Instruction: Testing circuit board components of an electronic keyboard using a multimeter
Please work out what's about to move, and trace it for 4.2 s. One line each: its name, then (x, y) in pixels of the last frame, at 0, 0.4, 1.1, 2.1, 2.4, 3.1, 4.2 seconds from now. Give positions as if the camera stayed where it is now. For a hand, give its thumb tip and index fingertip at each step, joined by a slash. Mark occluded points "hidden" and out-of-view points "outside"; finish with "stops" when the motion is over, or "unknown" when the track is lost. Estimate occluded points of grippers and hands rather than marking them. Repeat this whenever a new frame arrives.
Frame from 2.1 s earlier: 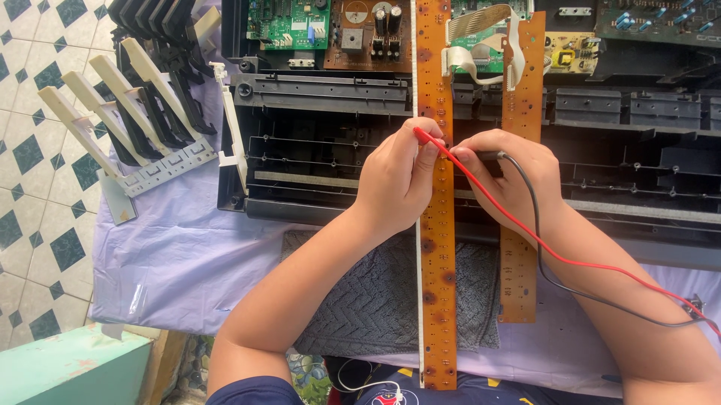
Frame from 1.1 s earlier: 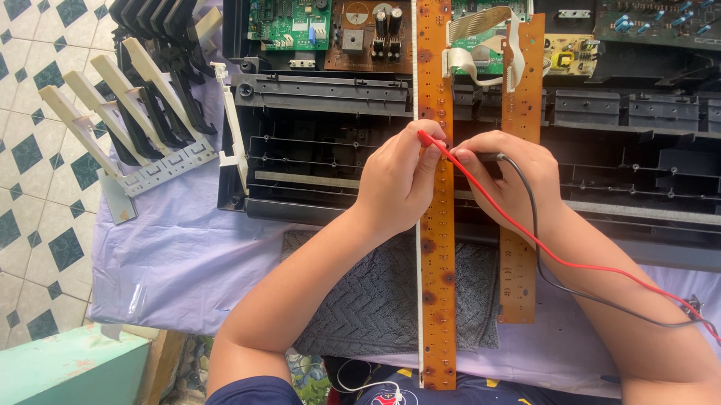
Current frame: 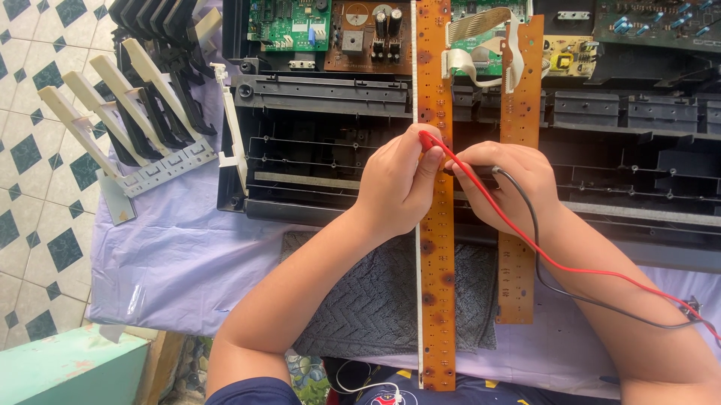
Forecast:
red multimeter probe: (427, 141) (429, 142) (431, 143) (438, 150) (439, 151) (437, 149) (445, 158)
black multimeter probe: (475, 170) (476, 168) (478, 168) (473, 183) (473, 180) (473, 180) (472, 191)
left hand: (440, 145)/(445, 151) (442, 146)/(446, 153) (444, 148)/(448, 154) (451, 159)/(448, 165) (453, 161)/(448, 167) (452, 158)/(443, 167) (454, 173)/(450, 170)
right hand: (455, 158)/(456, 163) (458, 155)/(456, 162) (462, 158)/(460, 164) (457, 168)/(456, 182) (462, 166)/(459, 182) (461, 166)/(459, 178) (455, 179)/(457, 193)

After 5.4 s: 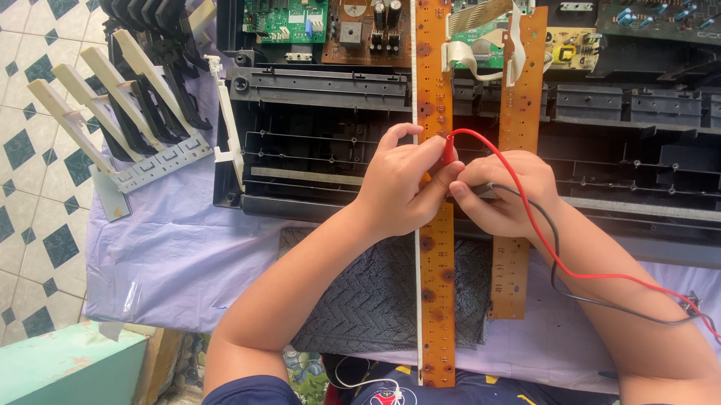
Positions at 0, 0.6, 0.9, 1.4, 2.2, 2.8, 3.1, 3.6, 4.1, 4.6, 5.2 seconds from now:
red multimeter probe: (448, 153) (416, 193) (421, 204) (420, 222) (418, 225) (413, 223) (412, 226) (415, 226) (412, 225) (416, 230) (417, 233)
black multimeter probe: (474, 190) (465, 178) (463, 178) (463, 175) (464, 175) (467, 179) (463, 187) (463, 186) (462, 188) (463, 198) (462, 196)
left hand: (458, 168)/(451, 166) (435, 192)/(429, 196) (443, 208)/(439, 203) (446, 228)/(444, 214) (443, 227)/(440, 218) (440, 224)/(436, 219) (439, 230)/(437, 227) (441, 230)/(440, 226) (438, 227)/(438, 223) (440, 242)/(440, 235) (440, 248)/(440, 238)
right hand: (456, 176)/(459, 192) (456, 163)/(458, 184) (453, 164)/(456, 188) (452, 161)/(457, 184) (454, 158)/(460, 184) (456, 162)/(462, 190) (449, 174)/(456, 196) (449, 176)/(454, 197) (448, 176)/(457, 200) (444, 194)/(454, 215) (445, 194)/(454, 212)

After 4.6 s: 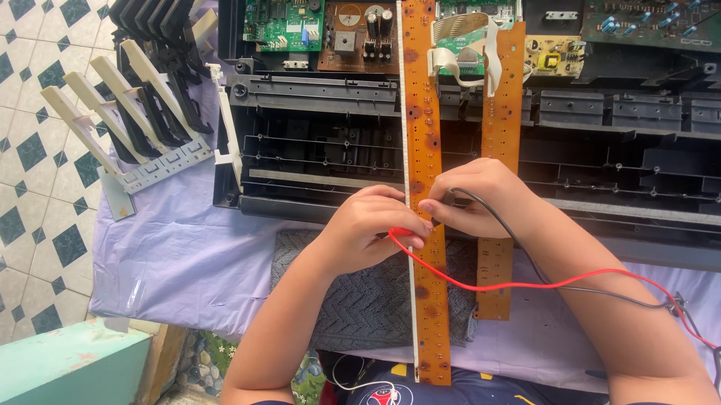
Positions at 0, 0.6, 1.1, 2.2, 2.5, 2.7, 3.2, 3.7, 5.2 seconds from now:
red multimeter probe: (402, 232) (404, 235) (405, 240) (406, 245) (409, 240) (408, 236) (405, 235) (411, 235) (405, 280)
black multimeter probe: (446, 200) (446, 199) (451, 208) (442, 213) (448, 212) (464, 205) (474, 257) (478, 263) (479, 269)
left hand: (425, 243)/(425, 236) (426, 249)/(425, 239) (424, 253)/(424, 243) (425, 264)/(425, 250) (427, 261)/(425, 244) (425, 257)/(423, 242) (422, 248)/(422, 242) (427, 250)/(426, 244) (407, 289)/(420, 274)
right hand: (428, 197)/(438, 217) (429, 197)/(439, 215) (429, 208)/(438, 224) (424, 224)/(432, 235) (426, 217)/(433, 230) (438, 208)/(442, 221) (480, 258)/(473, 256) (474, 265)/(470, 260) (471, 264)/(468, 265)

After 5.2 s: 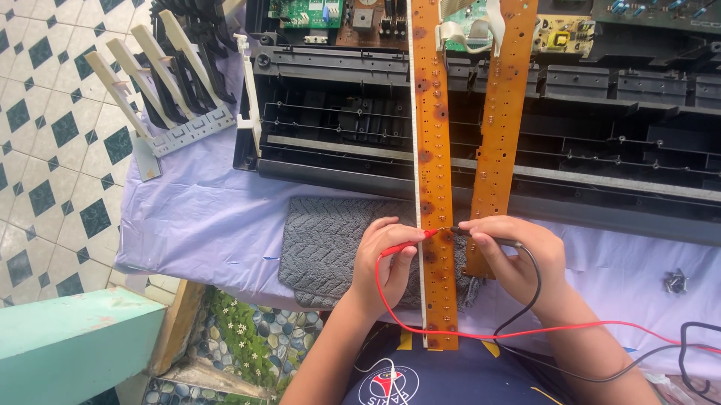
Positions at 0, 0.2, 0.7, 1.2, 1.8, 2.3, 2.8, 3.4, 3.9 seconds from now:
red multimeter probe: (410, 242) (408, 240) (407, 242) (406, 246) (407, 252) (411, 259) (408, 265) (409, 272) (412, 273)
black multimeter probe: (482, 235) (482, 237) (485, 240) (484, 240) (480, 247) (480, 255) (478, 260) (475, 267) (475, 269)
left hand: (412, 249)/(424, 238) (409, 248)/(422, 237) (411, 250)/(423, 237) (415, 253)/(425, 238) (413, 260)/(423, 248) (416, 266)/(428, 256) (414, 272)/(427, 265) (419, 282)/(429, 275) (422, 279)/(428, 276)
right hand: (474, 230)/(471, 232) (475, 232)/(471, 233) (476, 234)/(472, 235) (477, 234)/(472, 235) (472, 239)/(468, 247) (468, 247)/(464, 255) (466, 253)/(462, 261) (463, 259)/(460, 271) (459, 262)/(458, 276)

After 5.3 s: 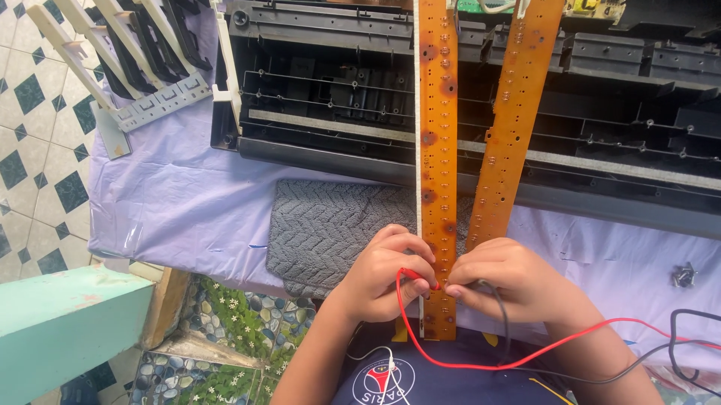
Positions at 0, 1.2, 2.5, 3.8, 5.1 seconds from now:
red multimeter probe: (419, 279) (416, 297) (418, 306) (473, 103) (527, 10)
black multimeter probe: (471, 286) (474, 299) (496, 316) (532, 153) (579, 139)
shorter orange circuit board: (513, 109) (513, 109) (513, 109) (523, 96) (536, 110)
left hand: (429, 284)/(427, 290) (428, 306)/(428, 305) (429, 316)/(431, 312) (483, 96)/(489, 107) (538, 18)/(549, 2)
right hand: (451, 284)/(449, 294) (458, 308)/(456, 305) (493, 320)/(489, 321) (511, 130)/(534, 116) (554, 131)/(558, 115)

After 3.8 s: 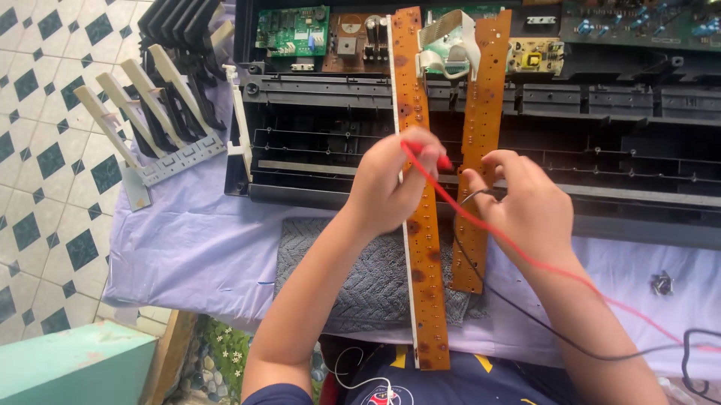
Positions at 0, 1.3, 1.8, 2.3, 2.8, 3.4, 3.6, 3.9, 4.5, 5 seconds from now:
red multimeter probe: (428, 155) (467, 85) (472, 69) (471, 72) (457, 63) (453, 63) (404, 44) (441, 113) (519, 94) (449, 126)
black multimeter probe: (493, 192) (528, 179) (532, 92) (510, 92) (516, 68) (511, 73) (505, 76) (465, 117) (534, 118) (449, 102)
long orange circuit board with white edge: (419, 186) (419, 186) (419, 186) (419, 186) (419, 186) (419, 186) (419, 186) (419, 186) (419, 186) (403, 202)
shorter orange circuit board: (479, 146) (490, 157) (490, 157) (472, 164) stops
left hand: (434, 150)/(441, 158) (476, 90)/(482, 80) (467, 86)/(491, 72) (470, 77)/(490, 71) (457, 70)/(479, 65) (451, 65)/(476, 63) (405, 58)/(430, 53) (460, 110)/(463, 72) (401, 202)/(376, 183) (411, 246)/(414, 208)
right hand: (473, 174)/(491, 162) (507, 173)/(509, 160) (603, 47)/(521, 72) (552, 43)/(490, 91) (551, 34)/(511, 64) (524, 58)/(504, 78) (512, 72)/(496, 81) (474, 107)/(456, 48) (490, 102)/(468, 91) (448, 141)/(440, 145)

